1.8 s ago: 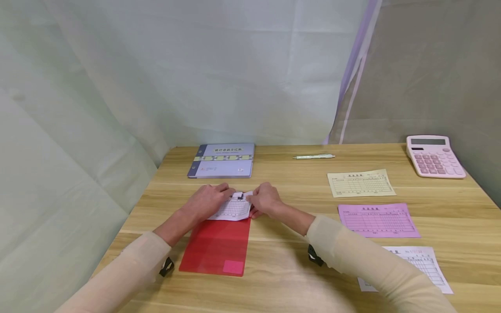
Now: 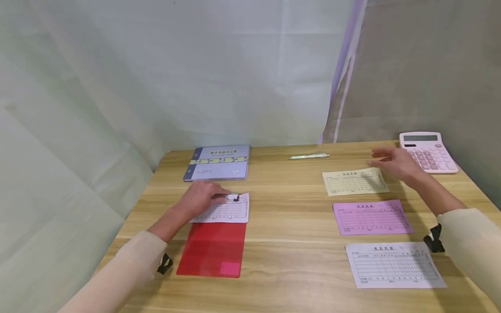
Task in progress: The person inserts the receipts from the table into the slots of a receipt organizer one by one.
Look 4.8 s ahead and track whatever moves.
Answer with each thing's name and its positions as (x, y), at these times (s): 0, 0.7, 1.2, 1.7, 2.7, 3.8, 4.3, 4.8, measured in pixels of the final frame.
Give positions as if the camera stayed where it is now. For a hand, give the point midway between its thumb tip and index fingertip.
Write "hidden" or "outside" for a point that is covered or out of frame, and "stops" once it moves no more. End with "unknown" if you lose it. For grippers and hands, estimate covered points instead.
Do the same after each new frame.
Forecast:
yellow receipt: (355, 182) (355, 183) (351, 178) (303, 184) (228, 219) (223, 213) stops
right hand: (363, 157) (367, 171) (362, 161) (313, 167) (239, 200) (236, 199) stops

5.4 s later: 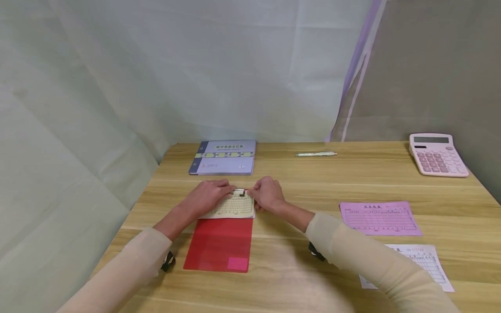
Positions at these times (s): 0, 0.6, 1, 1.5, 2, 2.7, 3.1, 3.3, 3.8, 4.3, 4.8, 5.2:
pink receipt: (380, 218) (380, 218) (380, 218) (380, 218) (380, 218) (380, 218) (380, 218) (381, 218) (378, 217) (343, 201) (277, 215) (242, 213)
right hand: (241, 195) (244, 194) (246, 195) (269, 166) (342, 173) (393, 199) (395, 204) (396, 204) (395, 199) (359, 183) (292, 194) (257, 196)

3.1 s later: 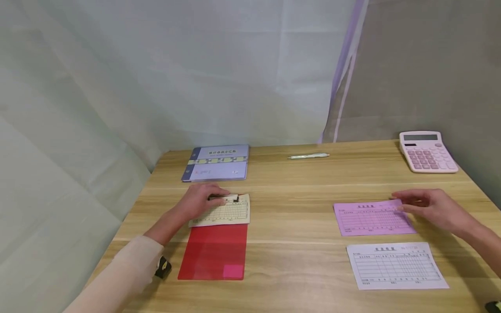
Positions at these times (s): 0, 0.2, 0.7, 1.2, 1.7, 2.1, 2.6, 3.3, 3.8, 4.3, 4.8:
pink receipt: (374, 217) (374, 218) (372, 217) (336, 203) (271, 219) (236, 219) (225, 218) (223, 219) (223, 215) stops
right hand: (388, 202) (389, 202) (388, 198) (352, 183) (286, 197) (251, 200) (239, 198) (237, 199) (236, 198) (237, 194) (233, 201)

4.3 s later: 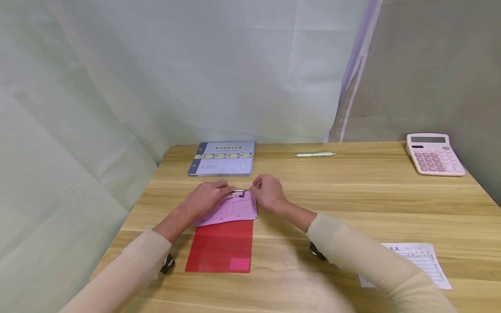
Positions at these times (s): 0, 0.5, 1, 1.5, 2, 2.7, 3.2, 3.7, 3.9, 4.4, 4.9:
right hand: (242, 189) (239, 197) (241, 195) (240, 195) (240, 196) (240, 196) (240, 196) (242, 200) (250, 197) (295, 198) (367, 220)

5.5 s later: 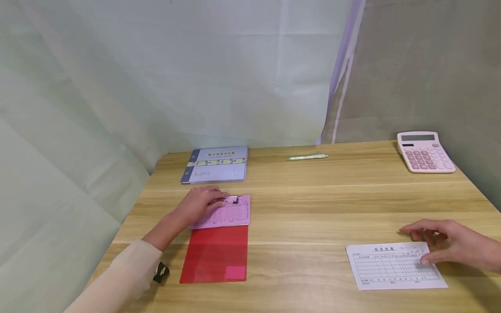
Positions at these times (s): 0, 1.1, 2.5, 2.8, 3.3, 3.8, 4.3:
white receipt: (395, 265) (374, 233) (240, 223) (226, 225) (223, 221) (223, 220) (222, 216)
right hand: (403, 248) (396, 220) (254, 204) (242, 205) (238, 204) stops

